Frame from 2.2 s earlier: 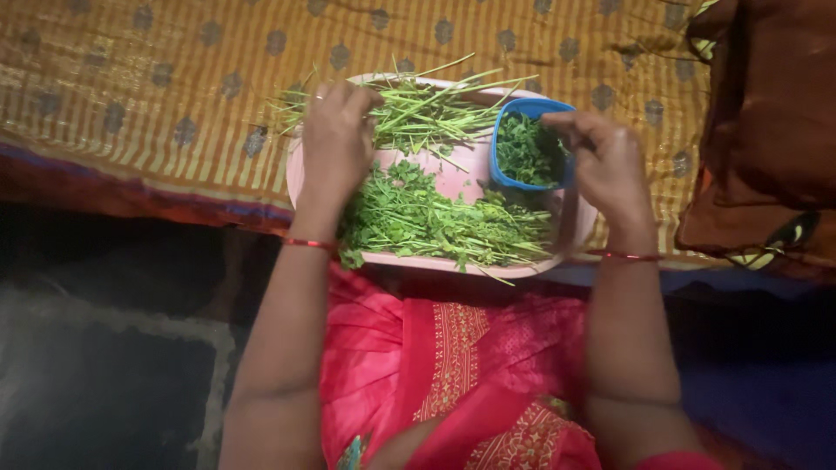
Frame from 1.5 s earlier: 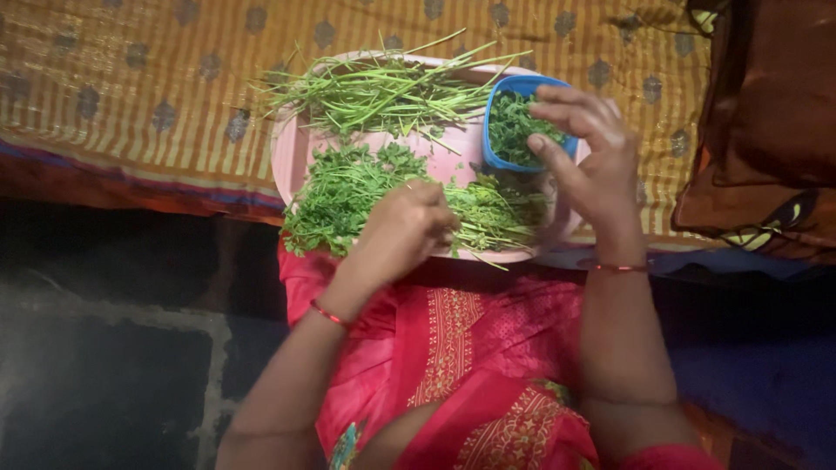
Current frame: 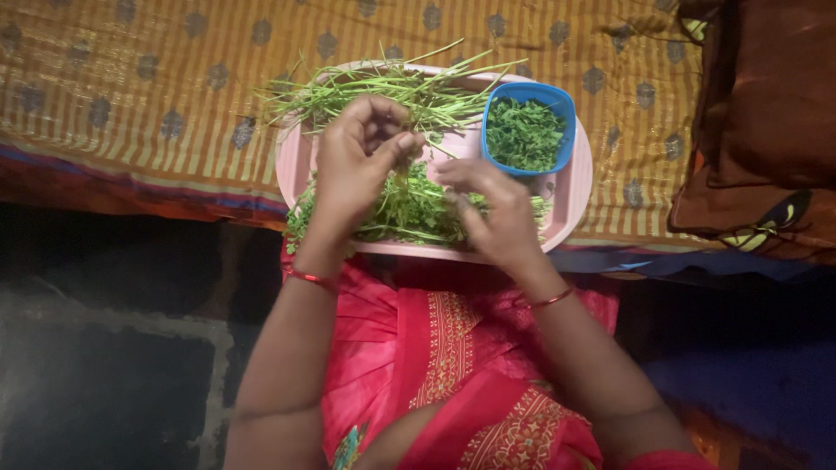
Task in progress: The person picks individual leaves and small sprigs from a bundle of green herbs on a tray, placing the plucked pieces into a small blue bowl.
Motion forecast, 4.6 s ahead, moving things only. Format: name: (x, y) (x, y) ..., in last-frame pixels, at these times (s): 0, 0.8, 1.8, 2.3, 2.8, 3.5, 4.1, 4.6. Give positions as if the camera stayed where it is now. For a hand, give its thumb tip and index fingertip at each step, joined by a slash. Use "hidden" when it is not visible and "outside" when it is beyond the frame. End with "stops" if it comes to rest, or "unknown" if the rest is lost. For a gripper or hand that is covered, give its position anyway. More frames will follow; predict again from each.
green herb sprig: (410, 163) (360, 81) (394, 115) (394, 112) (395, 111) (368, 87) (420, 140) (427, 139)
left hand: (409, 135)/(405, 114) (348, 59)/(343, 44) (378, 86)/(372, 73) (386, 86)/(377, 75) (384, 83)/(375, 74) (365, 79)/(365, 71) (412, 124)/(418, 114) (418, 135)/(429, 133)
right hand: (447, 196)/(440, 174) (429, 219)/(421, 201) (454, 174)/(449, 161) (448, 180)/(441, 169) (456, 177)/(442, 176) (473, 174)/(477, 177) (459, 159)/(437, 155) (469, 152)/(459, 147)

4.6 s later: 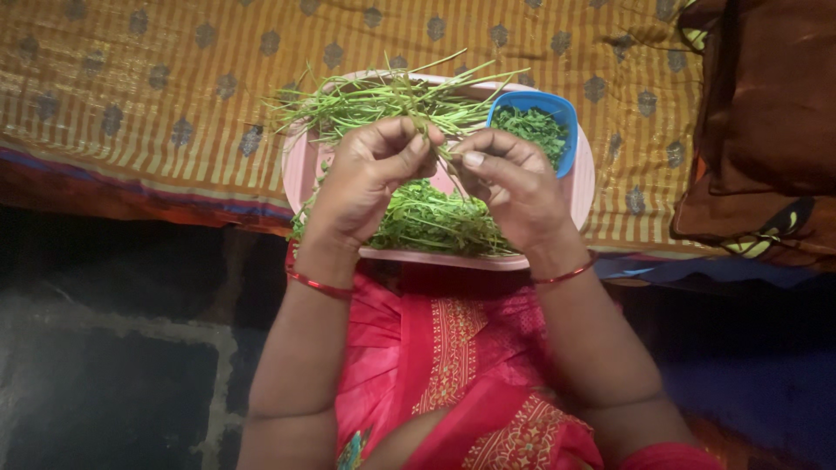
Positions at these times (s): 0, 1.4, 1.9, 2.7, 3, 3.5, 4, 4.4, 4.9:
green herb sprig: (432, 145) (414, 132) (356, 93) (334, 87) (330, 92) hidden hidden hidden hidden
left hand: (424, 142)/(435, 139) (413, 146)/(425, 141) (341, 83)/(347, 78) (308, 77)/(306, 65) (307, 73)/(306, 61) (385, 76)/(396, 73) (385, 122)/(399, 121) (441, 214)/(444, 214) (405, 135)/(412, 127)
right hand: (473, 158)/(464, 153) (476, 148)/(463, 128) (499, 151)/(489, 140) (480, 177)/(464, 178) (496, 179)/(496, 185) (541, 141)/(522, 118) (546, 134)/(537, 117) (541, 137)/(534, 125) (478, 186)/(468, 171)

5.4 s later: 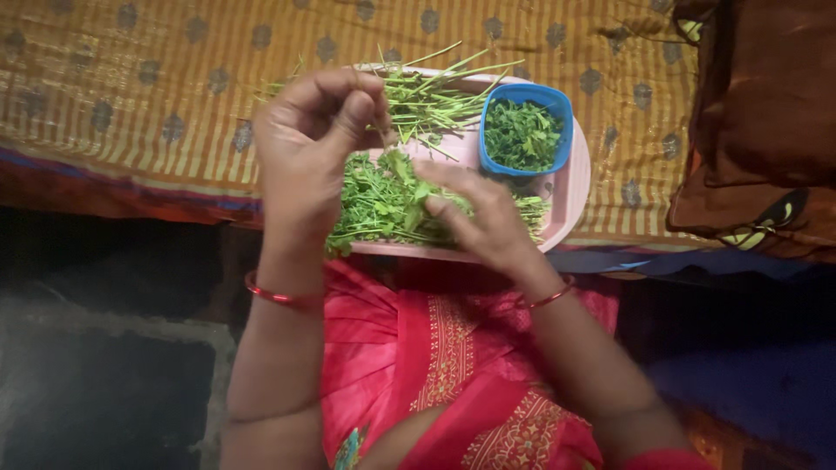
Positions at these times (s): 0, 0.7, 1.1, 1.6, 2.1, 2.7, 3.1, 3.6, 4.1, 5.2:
green herb sprig: (397, 159) (440, 159) (442, 163) (403, 135) (415, 141) (395, 120) hidden hidden hidden hidden
left hand: (368, 94)/(375, 84) (439, 154)/(437, 145) (437, 157)/(435, 149) (401, 122)/(398, 110) (410, 124)/(411, 112) (397, 116)/(399, 104) (360, 83)/(375, 74) (384, 143)/(401, 137) (427, 215)/(423, 215) (405, 128)/(398, 122)
right hand: (426, 209)/(418, 171) (454, 170)/(456, 159) (473, 167)/(460, 150) (452, 185)/(434, 183) (482, 163)/(470, 161) (466, 184)/(461, 183) (528, 136)/(518, 118) (556, 130)/(555, 102) (535, 150)/(531, 135) (421, 189)/(431, 161)

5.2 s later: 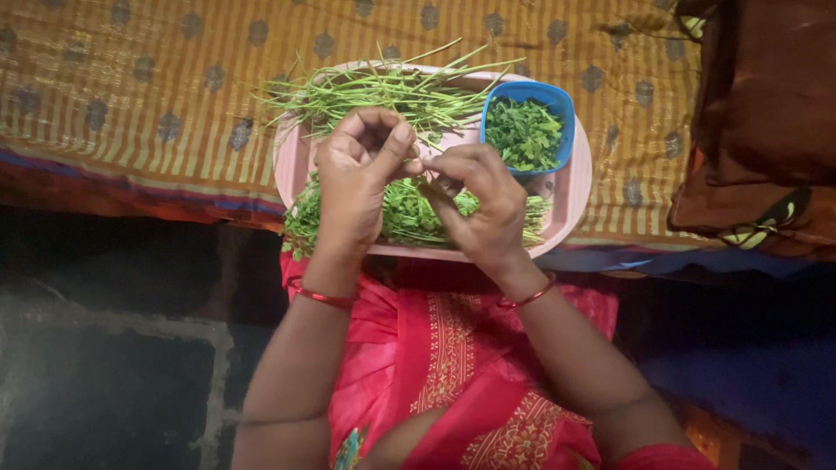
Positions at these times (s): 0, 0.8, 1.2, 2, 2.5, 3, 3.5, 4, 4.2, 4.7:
green herb sprig: (423, 170) (429, 136) (422, 139) hidden hidden hidden hidden hidden hidden hidden
green herb sprig: hidden hidden hidden hidden hidden hidden hidden (436, 195) (434, 193) (399, 188)
left hand: (405, 127)/(398, 121) (441, 152)/(440, 157) (422, 129)/(420, 137) (370, 102)/(367, 105) (361, 135)/(373, 131) (429, 196)/(427, 198) (427, 198)/(426, 196) (425, 185)/(427, 180) (426, 186)/(426, 180) (396, 159)/(395, 162)
right hand: (421, 189)/(431, 160) (471, 162)/(473, 156) (452, 183)/(433, 173) (524, 132)/(517, 119) (552, 141)/(544, 119) (524, 161)/(514, 150) (527, 165)/(518, 154) (473, 211)/(473, 194) (471, 212)/(472, 196) (480, 210)/(479, 198)

